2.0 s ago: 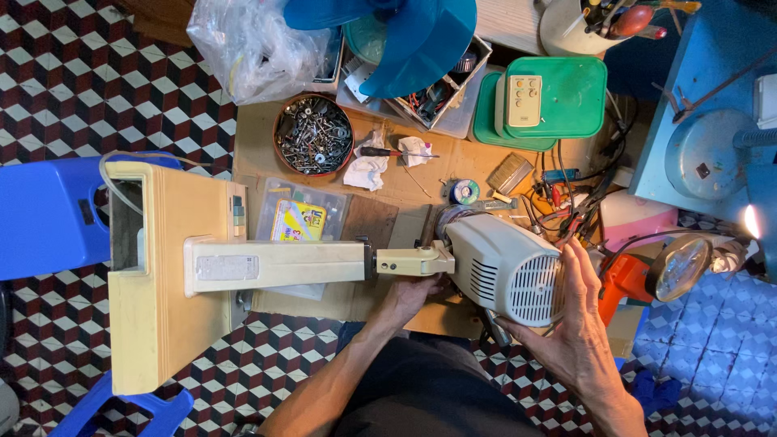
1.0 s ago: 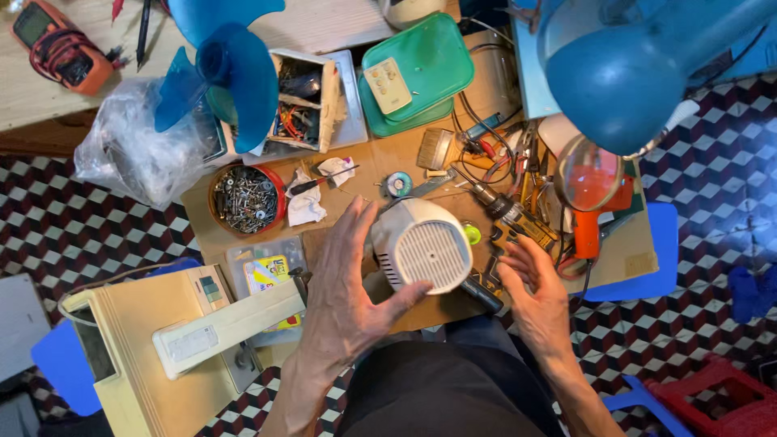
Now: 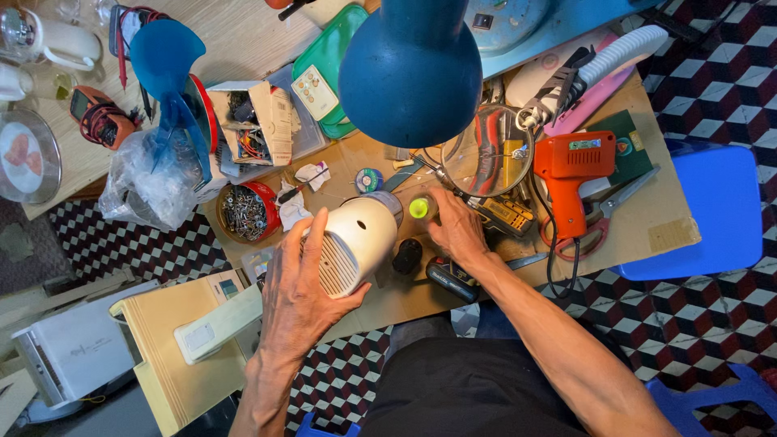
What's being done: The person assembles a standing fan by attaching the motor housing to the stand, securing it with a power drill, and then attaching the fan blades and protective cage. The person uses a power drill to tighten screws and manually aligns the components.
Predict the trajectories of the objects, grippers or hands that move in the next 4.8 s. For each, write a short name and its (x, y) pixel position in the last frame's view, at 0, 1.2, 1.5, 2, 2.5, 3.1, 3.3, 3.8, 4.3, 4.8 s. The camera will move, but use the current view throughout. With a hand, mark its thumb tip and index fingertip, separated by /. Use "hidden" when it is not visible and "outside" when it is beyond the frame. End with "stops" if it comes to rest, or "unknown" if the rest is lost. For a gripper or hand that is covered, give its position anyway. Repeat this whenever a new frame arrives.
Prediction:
cream standing fan body with motor housing: (246, 308) (248, 314) (243, 314) (209, 324) (250, 303) (250, 298) (245, 298) (238, 302) stops
small black flashlight: (408, 255) (408, 255) (408, 255) hidden hidden hidden hidden hidden hidden (383, 294)
small metal screw: hidden hidden hidden hidden hidden hidden hidden (283, 172) (259, 300) (265, 287)
left hand: (366, 292)/(322, 211) (366, 287)/(317, 212) (373, 296)/(306, 219) (295, 231)/(302, 233) (339, 221)/(352, 221) (335, 193)/(334, 182) (338, 190)/(336, 177) (277, 169)/(272, 167) (248, 316)/(254, 302) (257, 299)/(265, 284)
right hand: (431, 222)/(430, 189) (422, 223)/(435, 182) (423, 235)/(438, 190) (305, 317)/(286, 239) (300, 295)/(272, 225) (299, 285)/(274, 214) (296, 285)/(277, 210) (423, 278)/(429, 272) (403, 277)/(384, 259) (344, 328)/(347, 283)

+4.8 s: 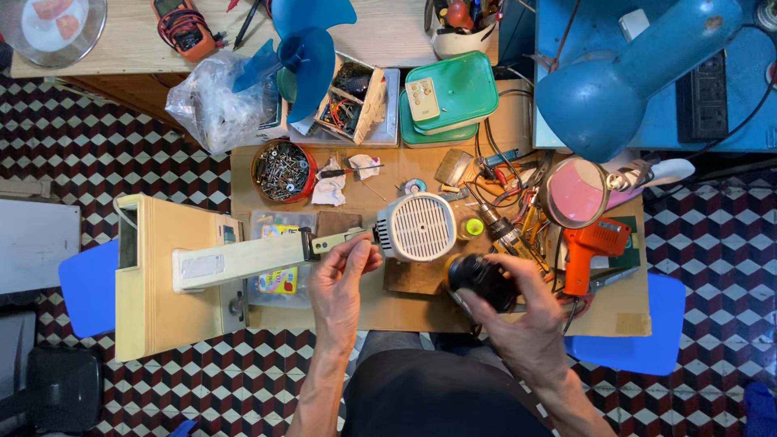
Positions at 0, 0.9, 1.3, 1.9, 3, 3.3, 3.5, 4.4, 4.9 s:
yellow and black cordless drill: (507, 238) (507, 238) (507, 238) (507, 238) (507, 238) (507, 238) (507, 238) (541, 276) (628, 375)
small black flashlight: (482, 282) (440, 229) (443, 232) (452, 232) (513, 268) (466, 253) (436, 261) (445, 266) (445, 266)
left hand: (362, 249)/(367, 237) (384, 213)/(382, 200) (392, 224)/(391, 211) (396, 227)/(393, 217) (341, 266)/(340, 255) (350, 301)/(349, 291) (379, 309)/(377, 301) (439, 322)/(442, 317) (447, 265)/(457, 262)
right hand: (463, 299)/(487, 261) (411, 239)/(443, 182) (415, 240)/(446, 189) (423, 241)/(462, 189) (537, 257)/(523, 264) (456, 259)/(477, 237) (428, 267)/(439, 244) (510, 291)/(513, 293) (596, 403)/(602, 366)

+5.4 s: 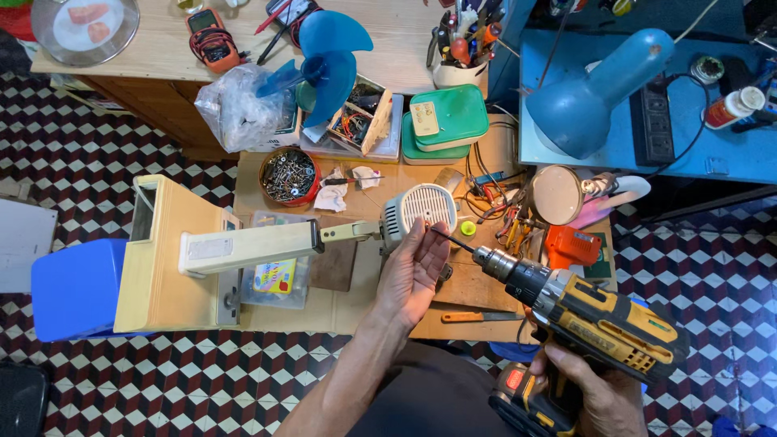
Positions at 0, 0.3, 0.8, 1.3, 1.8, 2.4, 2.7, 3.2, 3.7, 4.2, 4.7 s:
yellow and black cordless drill: (585, 325) (583, 321) (608, 305) (595, 262) (583, 255) (554, 193) (542, 190) (512, 189) (530, 188) (597, 321) (520, 277)
small metal screw: (430, 227) (427, 226) (448, 222) (437, 221) (435, 226) (422, 222) (417, 221) hidden hidden hidden hidden
left hand: (415, 225)/(431, 224) (415, 224)/(427, 223) (443, 234)/(451, 229) (440, 240)/(447, 224) (436, 242)/(444, 225) (410, 270)/(391, 196) (408, 268)/(390, 201) (406, 270)/(391, 202) (403, 267)/(384, 203) (445, 270)/(436, 213) (433, 272)/(435, 237)
right hand: (555, 350)/(554, 325) (550, 342)/(552, 322) (575, 335)/(584, 306) (565, 300)/(570, 269) (551, 291)/(549, 255) (539, 244)/(530, 212) (526, 240)/(505, 207) (500, 246)/(464, 211) (562, 224)/(539, 189) (571, 341)/(572, 327) (503, 280)/(502, 272)

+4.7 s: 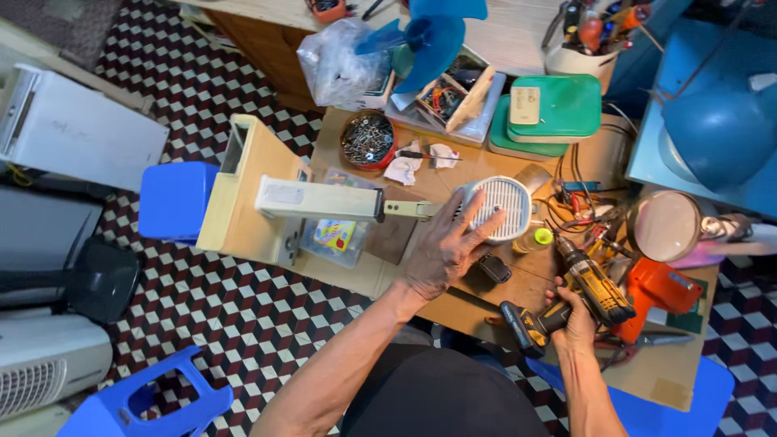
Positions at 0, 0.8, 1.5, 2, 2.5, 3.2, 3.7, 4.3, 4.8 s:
cream standing fan body with motor housing: (359, 203) (359, 203) (366, 206) (333, 148) (356, 205) (332, 193) (279, 201) (254, 208) (289, 214)
left hand: (489, 252)/(502, 214) (373, 255)/(372, 250) (289, 191)/(310, 190) (239, 145)/(275, 143) (303, 206)/(337, 208) (324, 208)/(340, 215) (132, 240)/(154, 202) (29, 142)/(102, 117) (21, 178)/(100, 135)
right hand: (561, 289)/(563, 280) (537, 310)/(548, 310) (424, 200)/(425, 197) (393, 155)/(408, 136) (316, 204)/(337, 185) (271, 205)/(283, 197) (268, 233)/(306, 188) (189, 291)/(231, 218) (301, 307)/(348, 254)

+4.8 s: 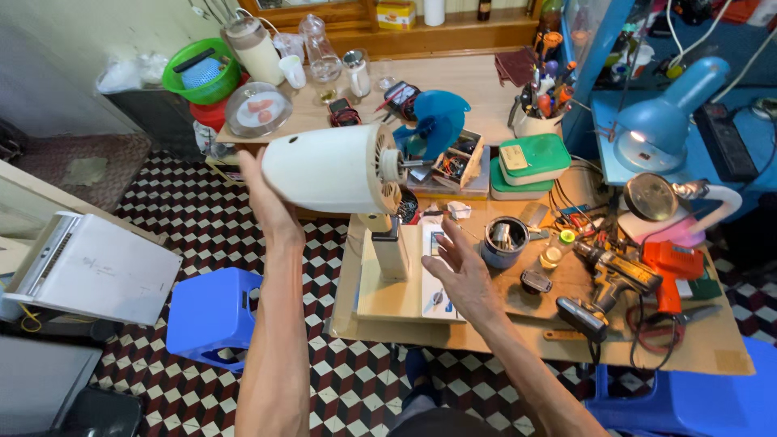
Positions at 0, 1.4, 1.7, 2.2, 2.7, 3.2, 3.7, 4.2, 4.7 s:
cream standing fan body with motor housing: (379, 225) (379, 221) (379, 221) (379, 221) (379, 221) (379, 221) (388, 224) (398, 225) (404, 227)
small cream oscillation knob: hidden hidden hidden hidden hidden (343, 67) (287, 128) (291, 131) (294, 134)
left hand: (247, 163)/(276, 150) (562, 287)/(537, 317) (486, 229)/(490, 249) (471, 266)/(472, 279) (466, 278)/(460, 286) (274, 177)/(255, 168) (277, 156)/(279, 129) (273, 150)/(291, 137) (272, 148)/(291, 138)
right hand: (426, 259)/(447, 220) (522, 306)/(529, 302) (572, 191)/(576, 182) (535, 216)/(519, 216) (520, 205)/(517, 197) (351, 81)/(342, 59) (285, 139)/(285, 122) (293, 146)/(284, 134) (293, 138)/(293, 122)

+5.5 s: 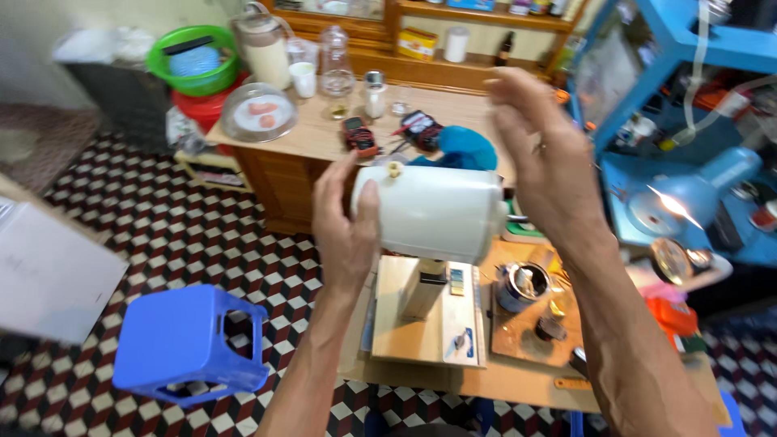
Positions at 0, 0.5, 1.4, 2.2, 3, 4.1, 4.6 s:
cream standing fan body with motor housing: (431, 261) (417, 249) (455, 263) stops
cream plastic ring nut: hidden hidden hidden hidden hidden (705, 85) outside
left hand: (370, 184)/(352, 152) (450, 229)/(438, 203) (484, 270)/(471, 249) (730, 257)/(734, 240) (717, 236)/(700, 212) (734, 230)/(727, 204) (771, 280)/(753, 270)
right hand: (501, 120)/(501, 89) (520, 211)/(521, 200) (520, 201)/(521, 257) outside (687, 103)/(684, 95) (693, 97)/(697, 93) outside/(775, 233)

